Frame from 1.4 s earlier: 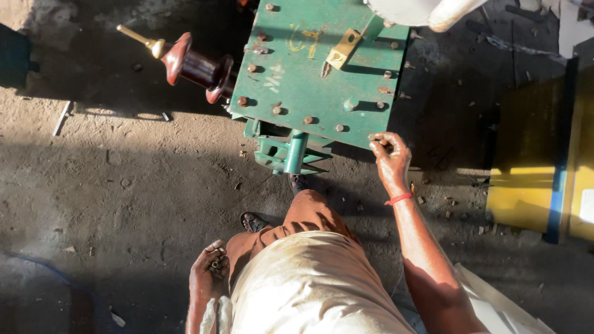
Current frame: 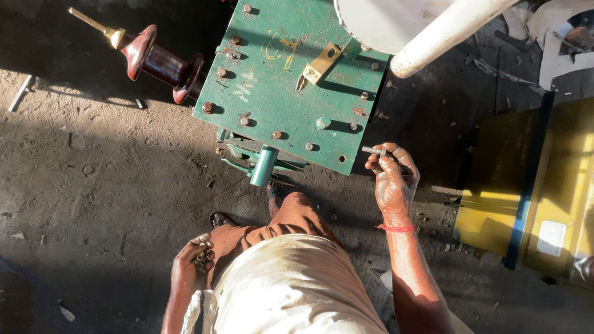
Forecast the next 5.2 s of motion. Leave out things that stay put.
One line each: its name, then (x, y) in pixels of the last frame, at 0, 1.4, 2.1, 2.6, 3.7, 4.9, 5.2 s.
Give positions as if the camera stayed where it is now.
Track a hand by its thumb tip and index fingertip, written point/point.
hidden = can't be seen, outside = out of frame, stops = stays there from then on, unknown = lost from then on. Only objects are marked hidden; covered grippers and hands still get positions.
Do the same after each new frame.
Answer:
handful of nuts and washers: (202, 257) (152, 290) (14, 228) outside hidden hidden hidden
left hand: (200, 248)/(207, 238) (143, 274)/(154, 264) (7, 211)/(22, 204) outside outside outside outside
right hand: (385, 160)/(386, 148) (349, 156)/(338, 158) (250, 100)/(251, 106) outside outside outside outside

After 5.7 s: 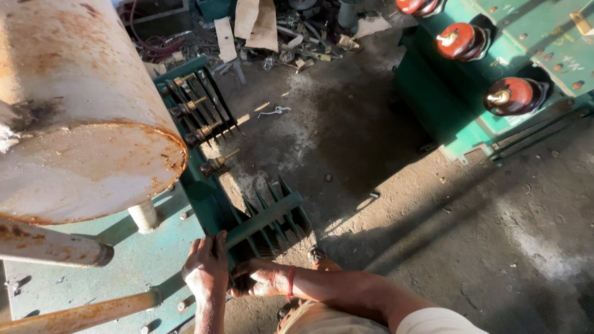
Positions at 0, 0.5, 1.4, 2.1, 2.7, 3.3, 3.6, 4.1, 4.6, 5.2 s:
left hand: (223, 234)/(216, 240) (238, 228)/(236, 216) (229, 226)/(227, 221) (219, 229)/(212, 237) stops
right hand: (234, 273)/(233, 277) (260, 253)/(259, 258) (263, 269)/(259, 266) (222, 271)/(232, 276) (228, 274)/(229, 275) (226, 272)/(233, 280) (229, 272)/(231, 280) (226, 269)/(230, 279) (227, 272)/(227, 277) (226, 271)/(223, 270)

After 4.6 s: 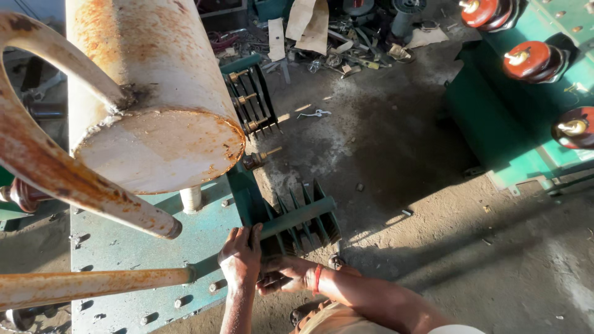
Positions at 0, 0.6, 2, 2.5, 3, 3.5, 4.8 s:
left hand: (258, 226)/(251, 231) (257, 226)/(250, 232) (258, 225)/(252, 232) (258, 225)/(251, 231) (258, 226)/(251, 232) (257, 224)/(250, 232) (229, 251)/(240, 245)
right hand: (259, 267)/(258, 272) (258, 266)/(255, 265) (255, 269)/(261, 271) (265, 260)/(265, 262) (265, 266)/(260, 269) (260, 262)/(263, 269) (261, 251)/(261, 262)

